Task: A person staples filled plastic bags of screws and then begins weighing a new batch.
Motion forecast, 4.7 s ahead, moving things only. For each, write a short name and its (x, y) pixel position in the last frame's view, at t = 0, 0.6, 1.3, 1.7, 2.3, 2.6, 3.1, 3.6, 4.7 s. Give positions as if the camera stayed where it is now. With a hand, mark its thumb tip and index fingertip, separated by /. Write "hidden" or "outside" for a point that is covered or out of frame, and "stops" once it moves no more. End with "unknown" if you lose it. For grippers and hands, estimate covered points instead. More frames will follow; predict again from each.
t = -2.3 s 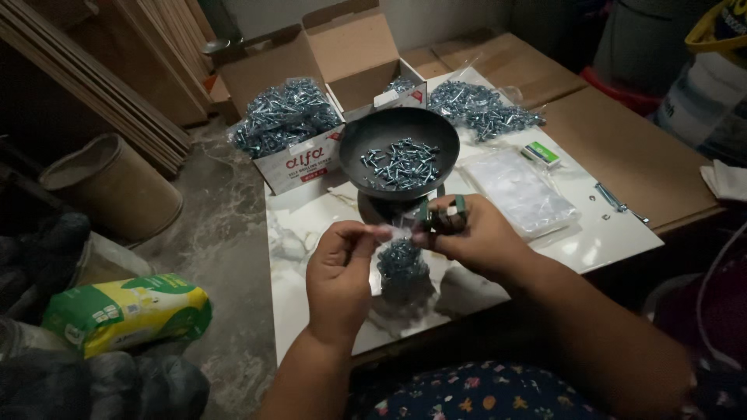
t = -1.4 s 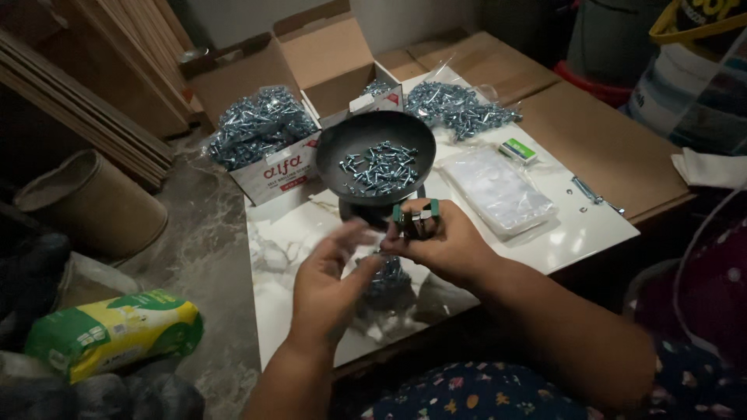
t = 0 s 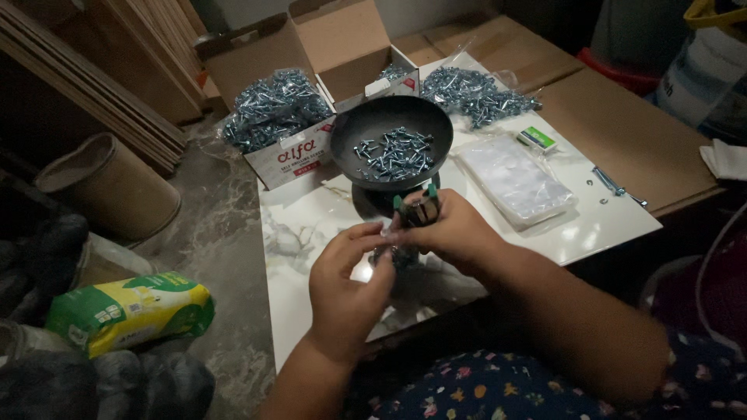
small green stapler: (417, 207) (421, 209) (418, 222) (416, 214) (425, 221) (421, 211) (417, 212) (413, 229) hidden
clear bag of screws: (399, 252) (397, 257) (391, 263) (394, 254) (397, 258) (397, 261) (399, 261) (398, 261) (397, 273)
left hand: (385, 253)/(393, 238) (387, 253)/(381, 232) (374, 242)/(384, 240) (390, 250)/(379, 219) (375, 239)/(384, 231) (376, 245)/(386, 245) (385, 247)/(385, 235) (382, 246)/(385, 238) (383, 252)/(385, 247)
right hand: (387, 243)/(395, 231) (391, 243)/(396, 231) (389, 256)/(392, 241) (398, 238)/(391, 215) (405, 246)/(397, 231) (395, 243)/(398, 234) (402, 240)/(400, 220) (424, 252)/(414, 223) (381, 249)/(391, 234)

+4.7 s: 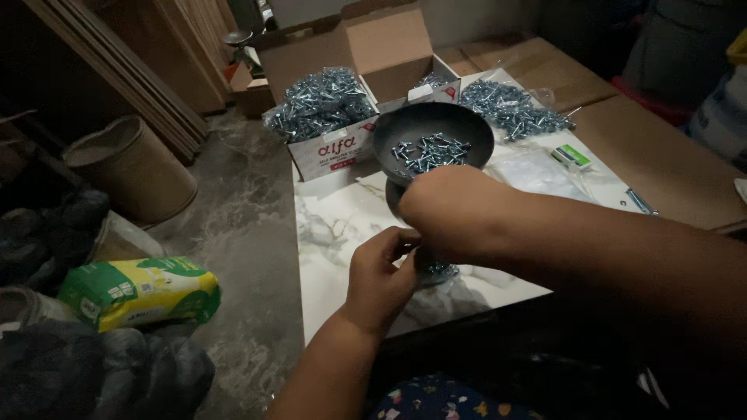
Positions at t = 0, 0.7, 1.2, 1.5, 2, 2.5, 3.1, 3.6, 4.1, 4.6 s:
small green stapler: hidden hidden hidden (481, 207) (468, 237) (468, 238) (411, 37) (458, 13) (528, 76) (513, 75)
clear bag of screws: (433, 268) (439, 274) (438, 271) (436, 260) (426, 252) (426, 241) (408, 69) (387, 95) stops
left hand: (420, 246)/(422, 242) (428, 249)/(429, 255) (438, 256)/(431, 233) (453, 281)/(441, 233) (444, 272)/(437, 236) (442, 258)/(429, 223) (438, 266)/(437, 245) (438, 268)/(440, 247) (440, 270)/(442, 253) (442, 269)/(444, 255)
right hand: (422, 242)/(433, 229) (418, 250)/(428, 234) (429, 244)/(432, 232) (482, 219)/(474, 182) (447, 285)/(451, 232) (445, 269)/(449, 239) (402, 59)/(419, 61) (454, 42)/(460, 34) (514, 95)/(526, 101) (500, 100)/(514, 101)

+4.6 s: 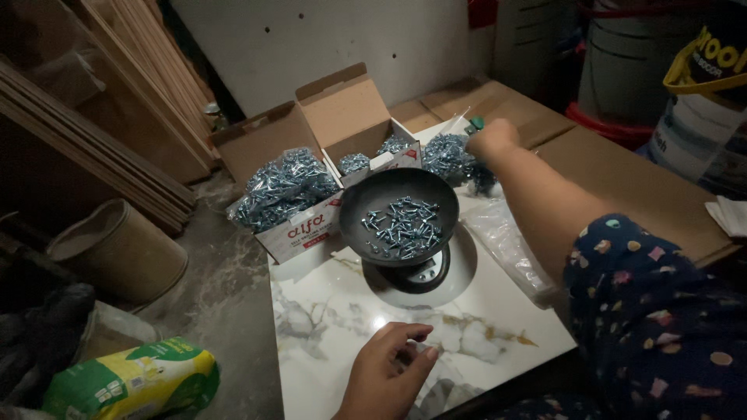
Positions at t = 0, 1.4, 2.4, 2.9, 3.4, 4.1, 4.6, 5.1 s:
small green stapler: (475, 125) (448, 267) (458, 291) (459, 331) (456, 312) (441, 311) (444, 299) (456, 326)
clear bag of screws: (469, 160) (424, 332) (419, 358) (422, 368) (424, 371) (426, 374) (435, 372) (434, 383)
left hand: (434, 352)/(434, 332) (416, 353)/(422, 309) (390, 312)/(400, 305) (399, 303)/(399, 294) (408, 313)/(412, 308) (409, 322)/(404, 305) (421, 356)/(421, 345) (409, 351)/(417, 337)
right hand: (467, 149)/(481, 148) (421, 307)/(426, 266) (429, 329)/(438, 312) (437, 333)/(428, 332) (417, 335)/(433, 332) (427, 332)/(422, 327) (418, 335)/(422, 329) (432, 344)/(430, 343)

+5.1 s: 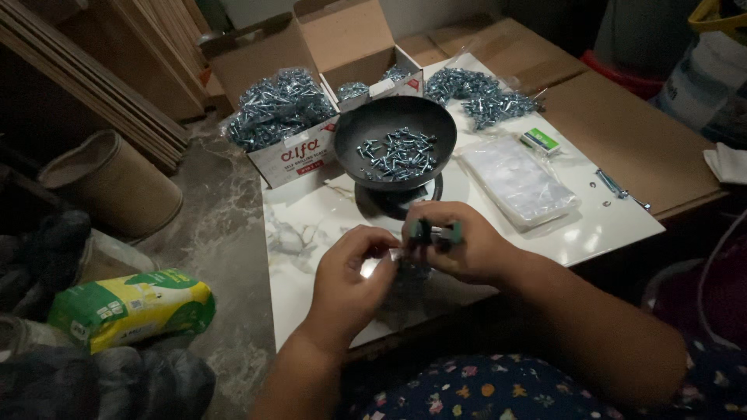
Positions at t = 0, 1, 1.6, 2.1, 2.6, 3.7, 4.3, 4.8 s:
small green stapler: (435, 233) (436, 246) (435, 227) (424, 226) (424, 212) hidden hidden (442, 199)
clear bag of screws: (409, 275) (404, 275) (405, 269) (406, 267) (406, 263) (402, 272) (401, 277) (392, 251)
left hand: (389, 260)/(398, 247) (393, 266)/(389, 227) (389, 247)/(402, 246) (395, 255)/(397, 238) (391, 252)/(394, 250) (393, 282)/(396, 236) (408, 271)/(402, 260) (409, 268)/(388, 232)
right hand: (411, 247)/(410, 250) (420, 260)/(414, 244) (409, 250)/(409, 240) (415, 250)/(402, 229) (412, 243)/(419, 212) (392, 261)/(404, 240) (400, 280)/(406, 246) (427, 256)/(422, 207)

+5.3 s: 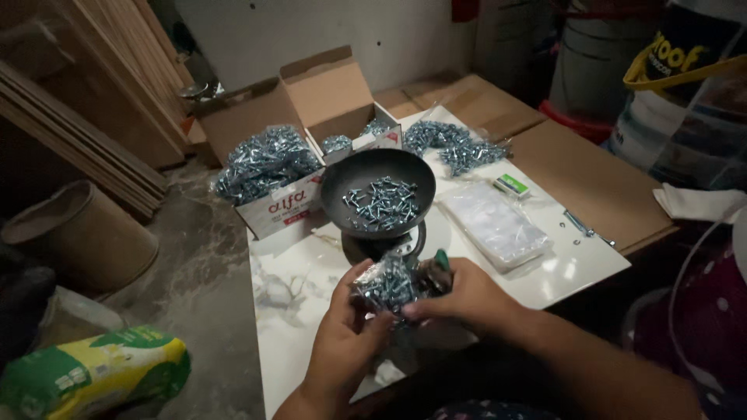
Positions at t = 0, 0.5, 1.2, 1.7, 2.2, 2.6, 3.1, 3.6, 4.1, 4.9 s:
small green stapler: (435, 272) (378, 83) (465, 82) (444, 92) (459, 10) (415, 194) (419, 245) (429, 246) (435, 252) (426, 260)
clear bag of screws: (388, 287) (366, 113) (360, 128) stops
clear bag of screws: (424, 135) (424, 135) (424, 135) (419, 141) (424, 71) (392, 286) (370, 296) (384, 304) (388, 302) (393, 303)
left hand: (390, 311)/(369, 264) (388, 315)/(382, 292) (389, 320)/(385, 299) (388, 317)/(386, 300) (387, 309)/(386, 289) (405, 323)/(379, 272) (390, 305)/(377, 275) (359, 282)/(375, 265) (371, 270)/(382, 260) (390, 267)/(389, 259)
right hand: (403, 313)/(405, 294) (357, 105)/(384, 101) (444, 107)/(461, 109) (456, 99)/(450, 106) (420, 46)/(467, 14) (386, 239)/(398, 210) (399, 282)/(397, 256) (398, 277)/(414, 267) (397, 294)/(405, 274) (397, 283)/(404, 280)

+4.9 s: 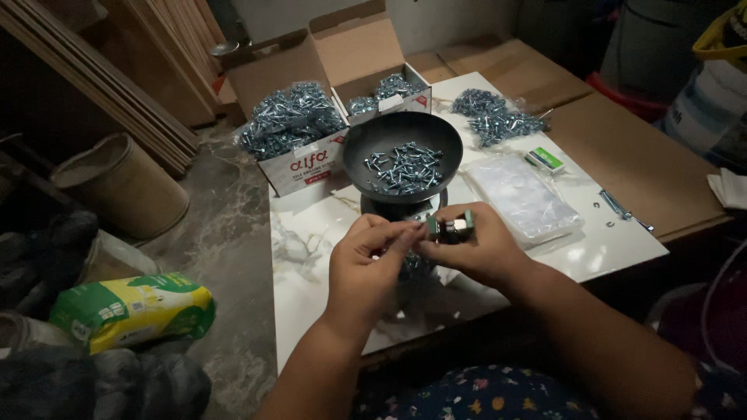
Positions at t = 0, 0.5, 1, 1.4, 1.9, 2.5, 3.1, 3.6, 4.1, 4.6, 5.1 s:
small green stapler: (451, 226) (444, 215) (440, 215) (437, 226) (440, 233) (439, 234) (439, 230) (434, 238) (428, 242) hidden hidden
clear bag of screws: (413, 265) (418, 268) (417, 269) (416, 272) (414, 275) (415, 269) (416, 273) (418, 271) (420, 270) (418, 275) (411, 280)
left hand: (414, 229)/(413, 221) (410, 271)/(420, 252) (408, 269)/(410, 256) (407, 261)/(401, 252) (401, 256)/(406, 254) (399, 254)/(406, 244) (395, 253)/(407, 250) (403, 254)/(404, 246) (404, 251)/(404, 250) (402, 255)/(400, 255) (397, 256)/(399, 257)
right hand: (419, 247)/(426, 245) (414, 247)/(422, 238) (408, 245)/(411, 237) (405, 263)/(409, 245) (411, 266)/(411, 249) (427, 256)/(420, 235) (422, 257)/(422, 242) (431, 254)/(421, 237) (446, 251)/(443, 236) (427, 252)/(437, 249) (413, 252)/(423, 251)

